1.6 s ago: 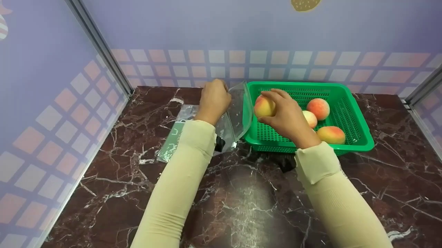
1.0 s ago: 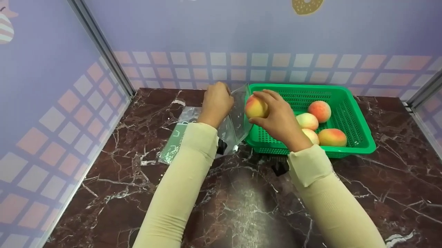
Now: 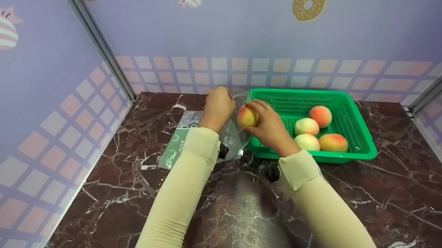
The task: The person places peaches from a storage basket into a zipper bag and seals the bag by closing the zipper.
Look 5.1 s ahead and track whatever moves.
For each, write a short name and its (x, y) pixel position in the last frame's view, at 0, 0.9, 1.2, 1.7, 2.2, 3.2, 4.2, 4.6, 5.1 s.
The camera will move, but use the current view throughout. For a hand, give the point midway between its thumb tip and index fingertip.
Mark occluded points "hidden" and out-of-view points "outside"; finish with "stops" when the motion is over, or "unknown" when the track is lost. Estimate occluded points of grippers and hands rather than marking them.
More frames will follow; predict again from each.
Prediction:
yellow-red peach: (248, 117) (230, 129) hidden hidden hidden hidden hidden hidden hidden
right hand: (241, 114) (242, 114) (252, 114) (271, 115) (280, 115) (288, 126) (294, 137) stops

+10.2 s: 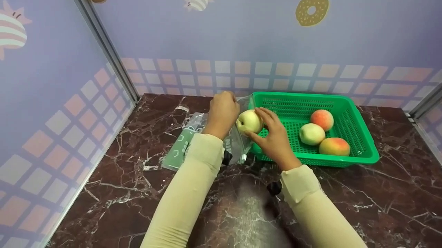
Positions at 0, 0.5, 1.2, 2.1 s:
pale yellow peach: (249, 123) (229, 135) stops
right hand: (248, 118) (252, 118) (264, 118) (285, 119)

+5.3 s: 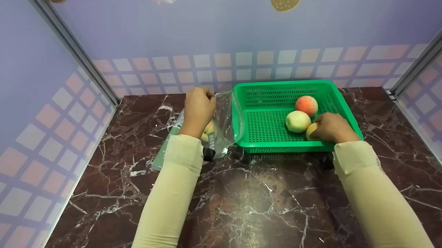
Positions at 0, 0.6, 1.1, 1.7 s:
yellow-red peach: (316, 132) (316, 128) (305, 116) (282, 111)
right hand: (309, 131) (309, 121) (301, 108) (288, 103)

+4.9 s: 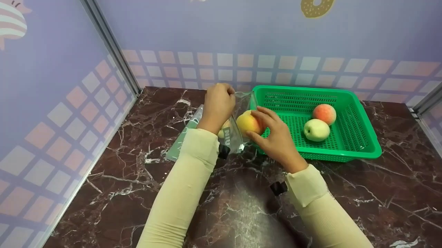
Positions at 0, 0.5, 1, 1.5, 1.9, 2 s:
yellow-red peach: (249, 124) (227, 138) stops
right hand: (246, 120) (254, 120) (263, 119) (277, 115) (286, 113) (288, 112)

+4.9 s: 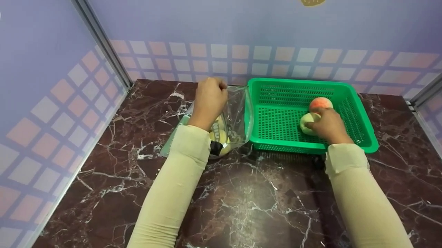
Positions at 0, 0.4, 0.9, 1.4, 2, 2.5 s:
pale yellow peach: (310, 123) (309, 123) (309, 125) (310, 123) (305, 115) (301, 112)
right hand: (305, 114) (305, 117) (305, 118) (306, 116) (301, 111) (296, 109)

